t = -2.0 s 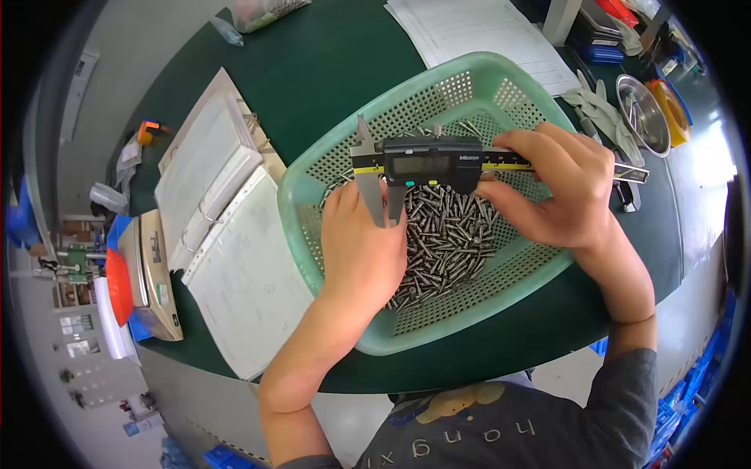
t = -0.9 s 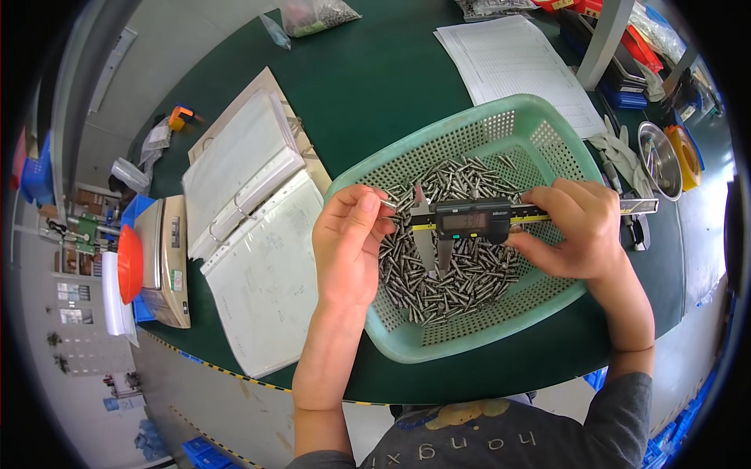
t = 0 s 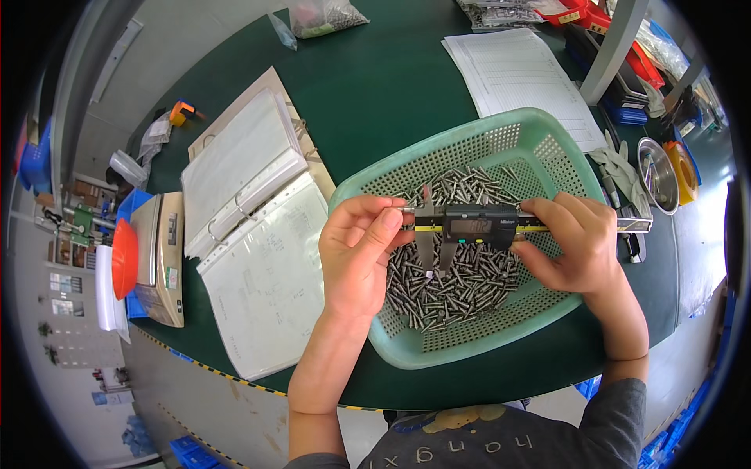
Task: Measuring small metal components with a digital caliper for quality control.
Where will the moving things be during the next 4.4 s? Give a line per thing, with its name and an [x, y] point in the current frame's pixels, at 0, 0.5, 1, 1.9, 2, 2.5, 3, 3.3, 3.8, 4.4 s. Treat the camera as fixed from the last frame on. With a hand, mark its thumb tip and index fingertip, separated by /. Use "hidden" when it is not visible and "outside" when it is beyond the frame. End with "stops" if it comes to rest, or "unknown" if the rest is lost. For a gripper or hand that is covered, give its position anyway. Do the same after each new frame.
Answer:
digital caliper: [481, 224] [488, 223] [487, 227] [485, 232] [484, 232] [478, 231] [492, 190] [489, 197] [485, 209] [483, 226]
left hand: [388, 216]/[384, 203] [382, 215]/[377, 201] [390, 218]/[382, 204] [404, 229]/[389, 215] [405, 231]/[390, 217] [400, 231]/[385, 217] [436, 242]/[440, 225] [443, 239]/[448, 226] [397, 210]/[396, 199] [392, 213]/[391, 201]
right hand: [519, 242]/[536, 209] [525, 242]/[536, 209] [524, 242]/[535, 209] [517, 251]/[540, 218] [517, 252]/[543, 221] [513, 254]/[540, 222] [525, 220]/[552, 192] unknown

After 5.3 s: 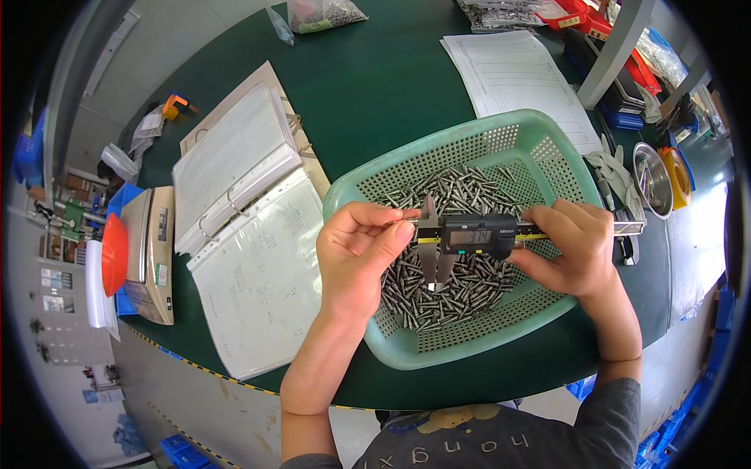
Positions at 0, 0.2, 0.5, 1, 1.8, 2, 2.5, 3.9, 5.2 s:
digital caliper: [481, 234] [478, 234] [476, 233] [489, 189] [486, 219] [482, 220] [485, 227] [474, 232] [482, 232]
left hand: [405, 231]/[393, 217] [403, 232]/[391, 218] [402, 227]/[392, 216] [441, 237]/[447, 215] [400, 223]/[403, 201] [388, 214]/[395, 195] [400, 222]/[399, 201] [405, 230]/[404, 215] [403, 223]/[404, 208]
right hand: [512, 253]/[537, 222] [511, 254]/[538, 224] [510, 250]/[534, 222] [524, 218]/[544, 191] [511, 250]/[540, 211] [512, 245]/[535, 212] [519, 245]/[534, 213] [510, 251]/[535, 218] [517, 251]/[530, 214]

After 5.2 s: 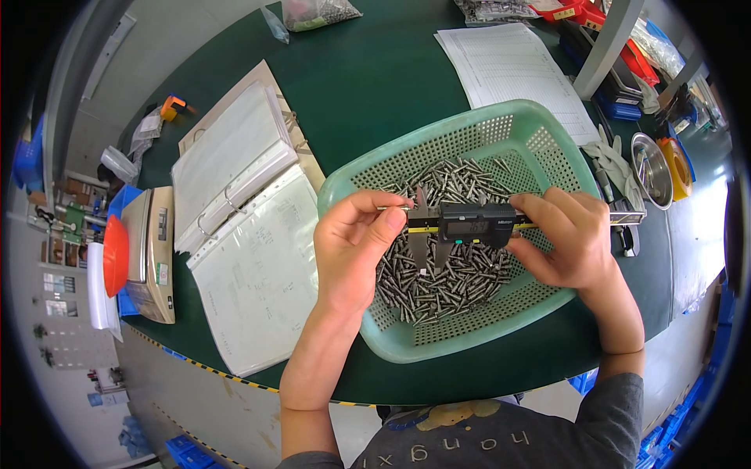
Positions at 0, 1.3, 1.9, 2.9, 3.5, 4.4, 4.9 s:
digital caliper: [478, 223] [480, 221] [482, 222] [474, 226] [492, 175] [560, 142] [541, 160]
left hand: [397, 214]/[398, 200] [392, 208]/[394, 192] [402, 215]/[400, 199] [402, 222]/[403, 206] [443, 244]/[451, 226] [458, 212]/[447, 203] [458, 207]/[451, 199]
right hand: [513, 242]/[526, 204] [515, 240]/[526, 199] [514, 240]/[524, 200] [510, 246]/[527, 210] [531, 206]/[551, 173] [577, 178]/[585, 153] [559, 191]/[567, 162]

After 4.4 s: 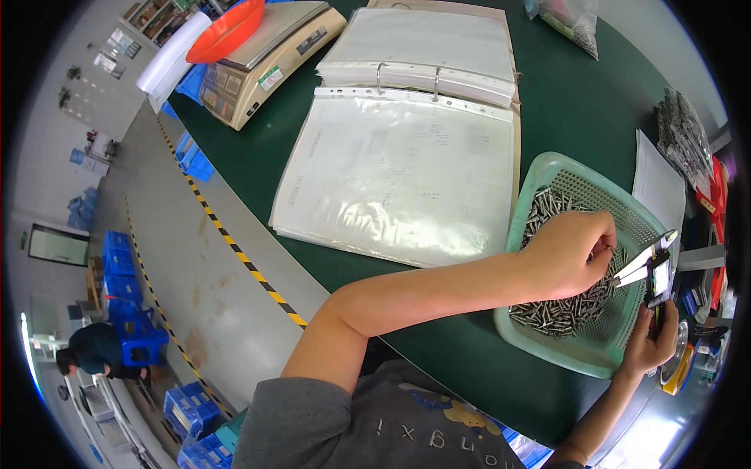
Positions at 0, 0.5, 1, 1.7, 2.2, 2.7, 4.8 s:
digital caliper: [659, 277] [643, 276] [638, 275] [645, 270] [636, 266] [628, 269] [663, 260]
small metal pin: hidden hidden hidden [594, 260] [594, 270] [584, 272] hidden
left hand: [605, 260]/[605, 248] [604, 256]/[603, 247] [601, 256]/[601, 251] [589, 269]/[595, 256] [589, 277]/[593, 263] [581, 282]/[590, 264] [620, 286]/[619, 267]
right hand: [650, 307]/[665, 297] [637, 304]/[654, 292] [634, 303]/[651, 290] [636, 300]/[654, 291] [628, 298]/[648, 293] [622, 301]/[644, 302] [653, 291]/[665, 286]

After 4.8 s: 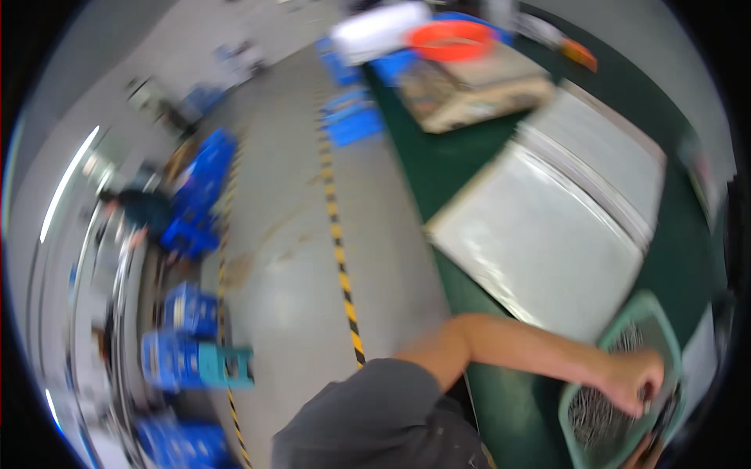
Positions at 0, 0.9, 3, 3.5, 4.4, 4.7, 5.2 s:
left hand: [632, 413]/[639, 399] [586, 398]/[587, 392] [582, 408]/[587, 401] [582, 414]/[586, 409] stops

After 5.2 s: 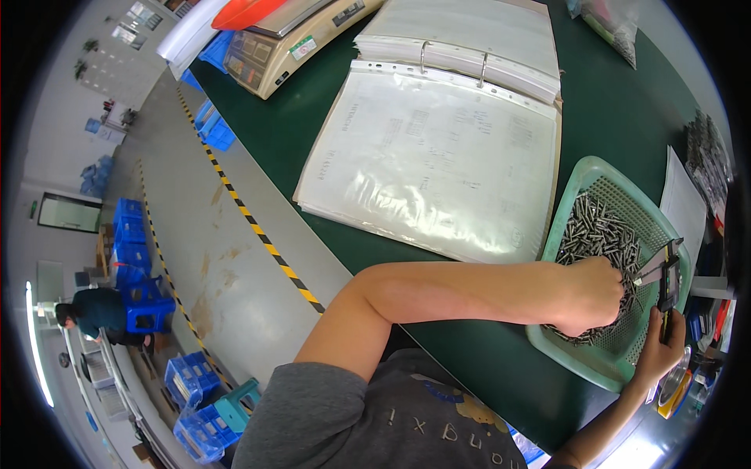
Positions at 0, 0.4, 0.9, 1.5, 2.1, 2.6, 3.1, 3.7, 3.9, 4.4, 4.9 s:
digital caliper: [669, 285] [669, 286] [669, 282] [670, 281] [670, 285] [670, 289] [655, 275] [655, 282] [653, 284] stops
small metal pin: hidden hidden hidden hidden hidden hidden [601, 301] [617, 279] [617, 283] stops
left hand: [579, 317]/[581, 311] [580, 317]/[582, 311] [579, 319]/[583, 311] [577, 320]/[582, 309] [577, 317]/[582, 310] [579, 321]/[585, 316] [598, 306]/[608, 301] [614, 284]/[616, 267] [615, 290]/[619, 273] stops

